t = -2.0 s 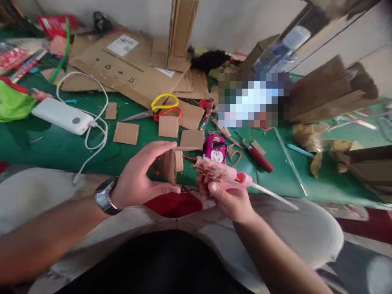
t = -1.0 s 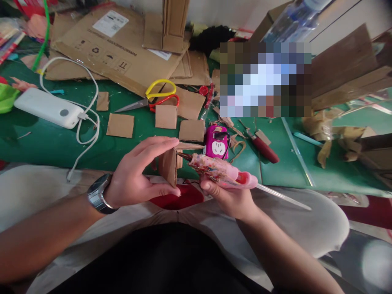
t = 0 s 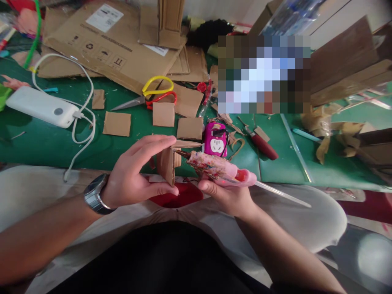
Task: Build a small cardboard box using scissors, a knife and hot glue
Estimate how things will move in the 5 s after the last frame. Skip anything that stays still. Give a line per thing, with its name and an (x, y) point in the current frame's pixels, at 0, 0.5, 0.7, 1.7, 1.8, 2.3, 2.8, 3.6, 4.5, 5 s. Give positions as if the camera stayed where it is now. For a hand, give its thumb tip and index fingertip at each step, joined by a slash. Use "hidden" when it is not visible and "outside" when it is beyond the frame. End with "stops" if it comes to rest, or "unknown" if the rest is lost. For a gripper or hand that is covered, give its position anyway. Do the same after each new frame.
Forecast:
pink hot glue gun: (217, 167) (216, 168) (216, 169) (214, 171) (214, 171) (213, 173) (212, 174) (212, 174) (215, 172) (217, 178)
partly built cardboard box: (169, 161) (168, 161) (168, 161) (167, 158) (167, 159) (166, 157) (165, 155) (165, 153) stops
left hand: (180, 197)/(179, 138) (179, 196)/(178, 138) (180, 196)/(177, 138) (179, 193)/(174, 135) (178, 192)/(173, 135) (176, 194)/(172, 133) (175, 193)/(171, 131) (175, 189)/(168, 128) (173, 178)/(165, 125) (174, 182)/(167, 128)
right hand: (194, 183)/(188, 159) (191, 186)/(188, 161) (192, 187)/(186, 162) (191, 191)/(182, 163) (192, 190)/(183, 163) (189, 192)/(182, 165) (188, 194)/(182, 172) (189, 195)/(188, 174) (196, 184)/(190, 174) (197, 186)/(208, 186)

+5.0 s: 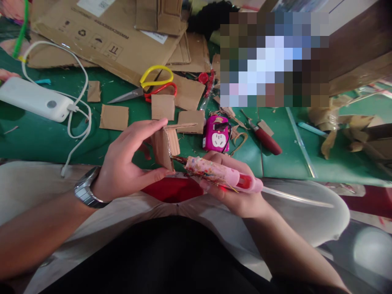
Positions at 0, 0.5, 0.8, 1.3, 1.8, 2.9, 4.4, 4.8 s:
left hand: (174, 177)/(166, 120) (173, 176)/(168, 122) (173, 176)/(168, 121) (173, 173)/(168, 121) (174, 173)/(169, 121) (173, 174)/(166, 118) (170, 169)/(162, 117) (169, 168)/(159, 116)

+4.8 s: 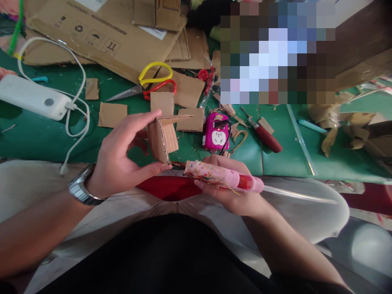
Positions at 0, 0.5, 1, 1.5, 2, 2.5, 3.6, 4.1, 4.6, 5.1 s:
pink hot glue gun: (219, 176) (219, 176) (219, 177) (227, 169) (279, 125) (203, 102) (270, 95) (275, 141) (259, 149) (254, 148)
partly built cardboard box: (163, 138) (163, 137) (163, 138) (164, 137) (151, 109) (59, 43) (128, 97) (168, 150) (171, 154) (171, 154)
small cardboard square: (190, 119) (190, 119) (190, 119) (190, 119) (190, 119) (187, 120) (205, 110) (205, 145) (198, 151) (197, 151)
left hand: (168, 166)/(158, 113) (169, 169)/(159, 110) (168, 168)/(158, 111) (169, 168)/(158, 113) (156, 137)/(137, 92) (88, 89)/(33, 29) (138, 125)/(111, 69) (175, 180)/(175, 122) (176, 185)/(176, 123) (177, 185)/(177, 123)
right hand: (194, 181)/(211, 185) (195, 182)/(209, 185) (195, 182)/(210, 186) (197, 175)/(209, 178) (219, 141)/(233, 129) (189, 127)/(195, 108) (200, 143)/(227, 53) (203, 179)/(201, 115) (195, 184)/(189, 123) (193, 182)/(188, 124)

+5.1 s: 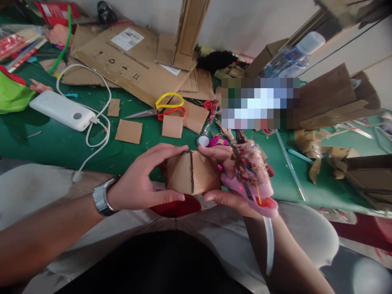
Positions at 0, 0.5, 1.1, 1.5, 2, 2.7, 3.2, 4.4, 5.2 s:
pink hot glue gun: (252, 175) (247, 174) (242, 171) (240, 170) (246, 171) (242, 174) (242, 174) (236, 174) (234, 172)
left hand: (185, 201)/(190, 148) (187, 202)/(191, 146) (184, 200)/(198, 171) (182, 195)/(196, 173) (183, 198)/(199, 166) (187, 200)/(191, 147) (187, 201)/(189, 150) (184, 197)/(196, 164) (181, 194)/(192, 171)
right hand: (200, 199)/(199, 148) (197, 198)/(196, 151) (196, 197)/(196, 152) (195, 196)/(195, 152) (198, 197)/(198, 152) (195, 197)/(197, 152) (196, 197)/(194, 153) (193, 196)/(193, 152) (191, 197)/(193, 154)

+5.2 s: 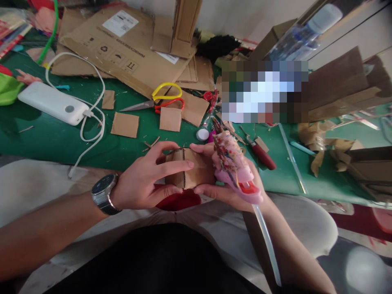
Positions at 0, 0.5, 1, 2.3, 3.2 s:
pink hot glue gun: (235, 165) (253, 149) (254, 157) (277, 167) (260, 179)
partly built cardboard box: (179, 168) (188, 165) (188, 160) (183, 149) (189, 159)
small cardboard square: (198, 168) (196, 163) (191, 171) (188, 169) (195, 187)
left hand: (179, 188)/(191, 165) (174, 193)/(184, 156) (174, 180)/(181, 173) (171, 179)/(177, 140) (174, 192)/(184, 144)
right hand: (190, 191)/(191, 147) (214, 163)/(215, 127) (203, 163)/(220, 165) (247, 189)/(232, 173) (247, 207)/(223, 192)

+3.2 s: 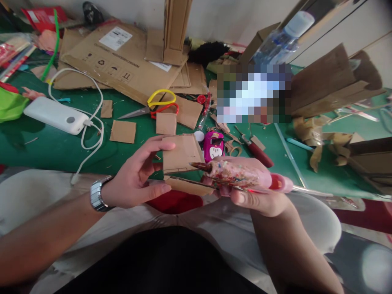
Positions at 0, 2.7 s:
pink hot glue gun: (245, 176) (232, 194)
partly built cardboard box: (183, 161) (186, 172)
small cardboard square: (189, 187) (193, 202)
left hand: (170, 193)/(176, 147) (171, 204)/(182, 155)
right hand: (232, 202)/(214, 190) (220, 229)/(219, 202)

